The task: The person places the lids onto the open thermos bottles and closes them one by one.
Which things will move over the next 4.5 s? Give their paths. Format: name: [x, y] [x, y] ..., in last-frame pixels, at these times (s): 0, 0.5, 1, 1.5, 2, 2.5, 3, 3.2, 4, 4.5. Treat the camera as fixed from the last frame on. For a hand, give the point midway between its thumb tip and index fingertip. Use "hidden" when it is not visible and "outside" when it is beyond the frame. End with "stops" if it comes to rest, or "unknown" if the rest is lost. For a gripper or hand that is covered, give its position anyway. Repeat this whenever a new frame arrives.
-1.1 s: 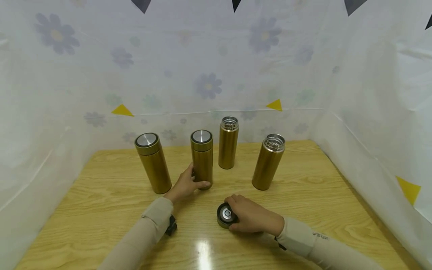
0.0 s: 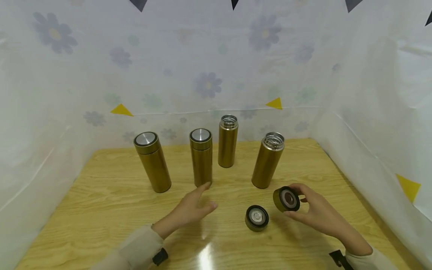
gold thermos lid with black rim: [286, 200] [289, 199] [286, 199] [286, 200] [285, 200] [285, 200] [286, 197] [289, 192] [308, 164] [289, 126]
left hand: [216, 191] [236, 171] [228, 161] [227, 156] [226, 153] [227, 155] stops
right hand: [287, 199] [290, 198] [288, 198] [286, 199] [286, 200] [286, 200] [288, 196] [289, 192] [310, 161] [293, 123]

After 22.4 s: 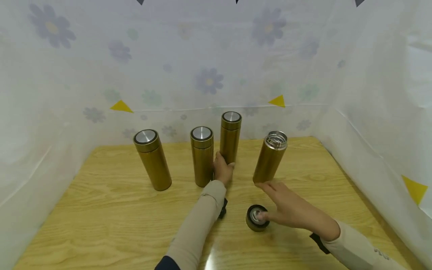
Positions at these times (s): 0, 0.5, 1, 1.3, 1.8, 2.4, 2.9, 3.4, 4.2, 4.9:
gold thermos lid with black rim: [257, 218] [257, 218] [257, 218] [257, 217] [264, 214] [292, 209] [294, 209] [293, 210] [294, 208] [308, 181]
left hand: [230, 157] [230, 157] [229, 156] [227, 157] [231, 170] [256, 176] [266, 174] stops
right hand: [257, 199] [258, 219] [257, 220] [257, 220] [263, 215] [290, 211] [292, 211] [291, 212] [292, 208] [308, 178]

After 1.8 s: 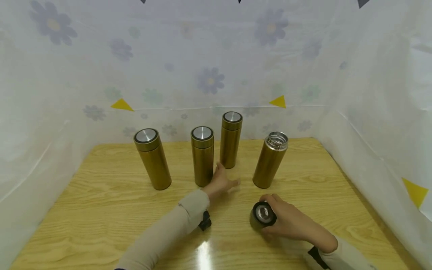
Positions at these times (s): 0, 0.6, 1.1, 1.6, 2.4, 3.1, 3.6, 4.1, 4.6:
gold thermos lid with black rim: [264, 214] [292, 211] [294, 211] [293, 211] [294, 209] [309, 182] [317, 160] [312, 143] [294, 129]
left hand: [231, 171] [256, 177] [266, 175] stops
right hand: [263, 215] [290, 212] [292, 213] [291, 213] [292, 209] [309, 179] [320, 155] [316, 136] [295, 126]

